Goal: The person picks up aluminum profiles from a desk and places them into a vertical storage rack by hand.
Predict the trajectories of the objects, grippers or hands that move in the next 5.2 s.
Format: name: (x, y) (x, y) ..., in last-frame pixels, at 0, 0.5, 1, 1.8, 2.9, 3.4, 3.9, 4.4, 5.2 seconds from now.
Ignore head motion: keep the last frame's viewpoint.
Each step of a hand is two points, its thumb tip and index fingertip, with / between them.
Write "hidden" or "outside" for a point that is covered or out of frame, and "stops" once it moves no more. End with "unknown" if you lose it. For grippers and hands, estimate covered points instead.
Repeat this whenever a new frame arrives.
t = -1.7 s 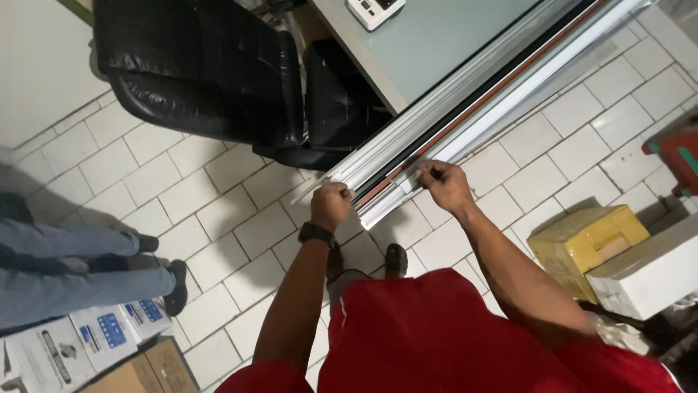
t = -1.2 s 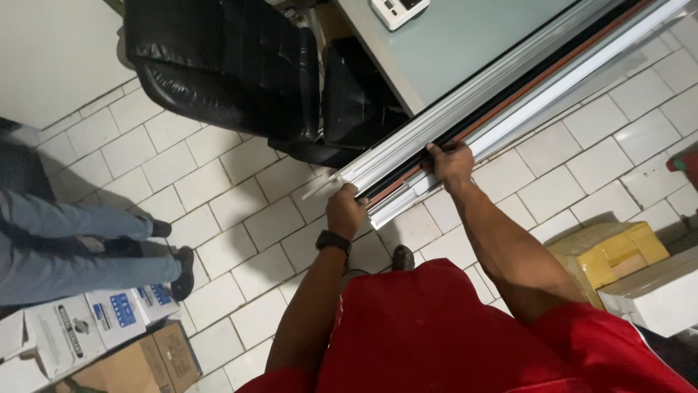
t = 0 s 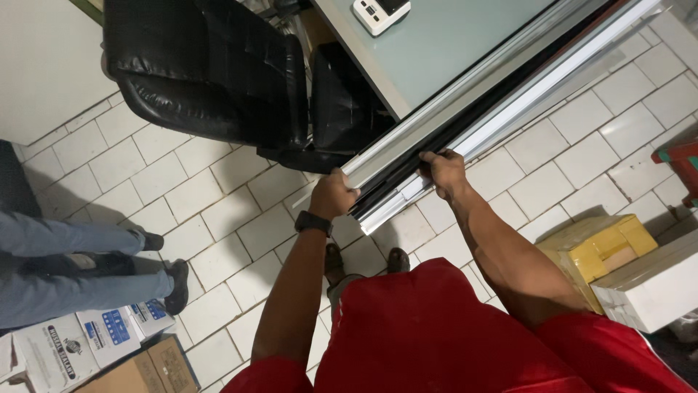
silver aluminum angle profile: (471, 96) (481, 87) (487, 96) (506, 65) (452, 38) (477, 31) (487, 38) (466, 59) (479, 65)
black aluminum profile: (480, 107) (490, 97) hidden hidden hidden hidden hidden hidden hidden
left hand: (355, 192)/(345, 185) (369, 193)/(358, 181) (384, 193)/(370, 181) (284, 177)/(267, 150) (432, 106)/(417, 92) (460, 111)/(450, 91) (449, 100)/(436, 85) (460, 102)/(442, 89) (472, 100)/(456, 86)
right hand: (423, 155)/(431, 155) (413, 146)/(420, 144) (447, 122)/(443, 132) (538, 50)/(535, 41) (415, 79)/(418, 61) (442, 82)/(442, 63) (455, 89)/(452, 74) (449, 89)/(443, 80) (458, 93)/(459, 84)

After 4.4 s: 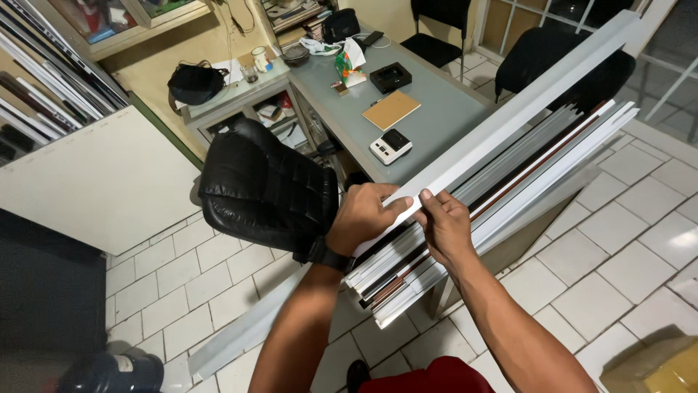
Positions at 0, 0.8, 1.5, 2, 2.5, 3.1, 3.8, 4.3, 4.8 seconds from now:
silver aluminum angle profile: (438, 177) (447, 180) (454, 174) (464, 172) (466, 171) (463, 170) (416, 151) (372, 149) (356, 154)
left hand: (413, 199)/(407, 193) (419, 197)/(414, 191) (423, 196)/(412, 188) (399, 201)/(394, 195) (397, 199)/(396, 191) (395, 202)/(392, 194) (400, 203)/(398, 209) (377, 170)/(378, 177) (366, 158)/(364, 153)
right hand: (429, 197)/(426, 192) (433, 199)/(433, 193) (439, 193)/(440, 189) (443, 183)/(448, 186) (442, 183)/(450, 185) (441, 181)/(443, 174) (414, 178)/(418, 166) (386, 230)/(382, 221) (388, 219)/(378, 213)

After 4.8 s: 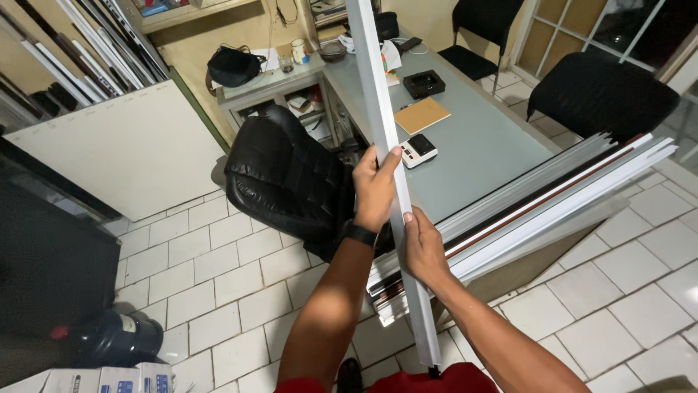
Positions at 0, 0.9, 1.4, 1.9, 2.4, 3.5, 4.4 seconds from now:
silver aluminum angle profile: (387, 147) (378, 158) (377, 162) (372, 165) (362, 167) (185, 203) (42, 184)
black aluminum profile: (434, 371) (434, 375) (414, 279) (398, 198) (383, 166) (222, 191) (72, 180)
left hand: (398, 152)/(396, 148) (384, 164)/(378, 153) (379, 172)/(377, 161) (386, 177)/(383, 165) (380, 178)/(380, 169) (179, 214)/(188, 200) (46, 203)/(49, 199)
right hand: (409, 215)/(400, 208) (400, 209)/(392, 206) (398, 215)/(390, 208) (385, 222)/(390, 208) (387, 218)/(386, 204) (236, 246)/(239, 233) (90, 234)/(97, 220)

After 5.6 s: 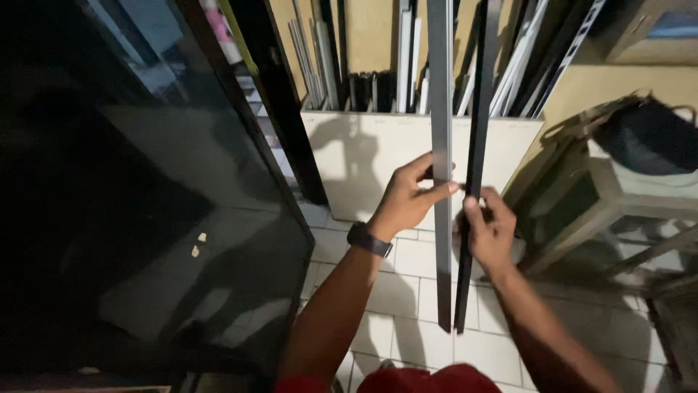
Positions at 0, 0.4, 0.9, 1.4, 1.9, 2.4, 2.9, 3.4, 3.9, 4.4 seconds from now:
silver aluminum angle profile: (442, 142) (400, 95) (359, 19) (334, 3) (327, 14) (337, 14) (339, 26) (345, 31) (351, 31) (376, 26)
black aluminum profile: (478, 147) (416, 95) (368, 11) outside (358, 16) (364, 8) (359, 76) hidden hidden hidden
left hand: (455, 184)/(452, 157) (412, 121)/(407, 96) (370, 22)/(358, 13) (347, 15)/(336, 3) (342, 25)/(327, 23) (348, 34)/(342, 21) (348, 46)/(342, 34) (356, 50)/(347, 41) (361, 47)/(350, 38) (388, 46)/(381, 29)
right hand: (467, 198)/(462, 193) (413, 130)/(410, 124) (367, 37)/(372, 33) (352, 2)/outside (355, 42)/(357, 38) (357, 35)/(360, 33) (358, 55)/(360, 51) (355, 65)/(356, 64) (358, 55)/(363, 61) (383, 23)/(385, 16)

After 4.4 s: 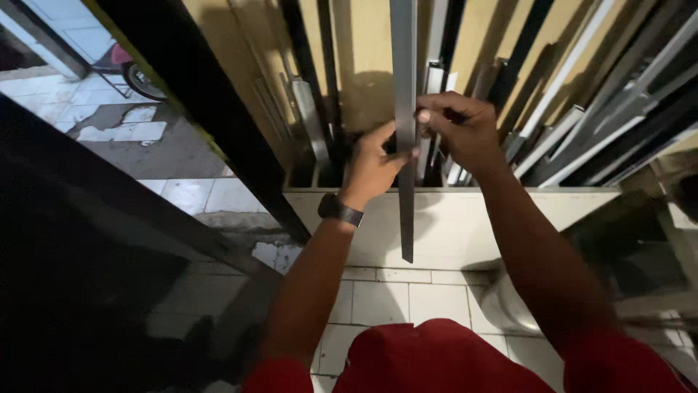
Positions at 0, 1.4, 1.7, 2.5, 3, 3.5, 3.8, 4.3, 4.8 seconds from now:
silver aluminum angle profile: (405, 115) (412, 45) (409, 56) (410, 70) (415, 72) (402, 109) (401, 134) (401, 161) (404, 161)
left hand: (427, 149)/(409, 112) (425, 79)/(423, 37) (417, 91)/(419, 55) (416, 145)/(396, 126) (404, 90)/(402, 93) (417, 117)/(404, 110) (412, 152)/(399, 147) (396, 136)/(391, 120) (403, 131)/(403, 126)
right hand: (418, 114)/(419, 100) (428, 31)/(420, 24) (424, 54)/(418, 53) (410, 89)/(407, 85) (410, 116)/(414, 124) (426, 108)/(417, 108) (409, 98)/(408, 94) (414, 140)/(406, 136) (416, 137)/(410, 137)

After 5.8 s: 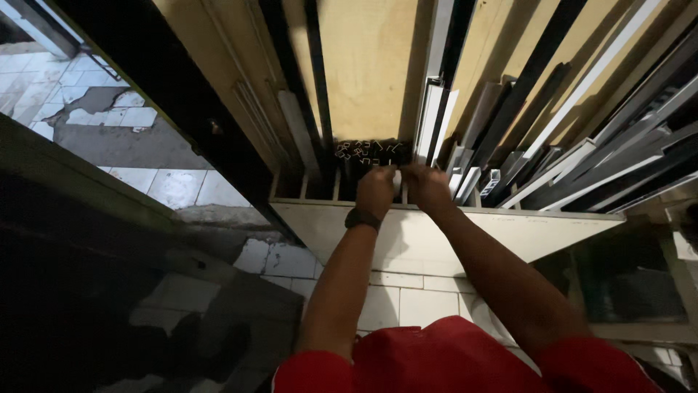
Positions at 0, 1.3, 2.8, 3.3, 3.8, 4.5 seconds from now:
left hand: (394, 173)/(396, 174) (498, 222)/(505, 204) unknown
right hand: (401, 173)/(401, 171) (537, 266)/(562, 239) unknown

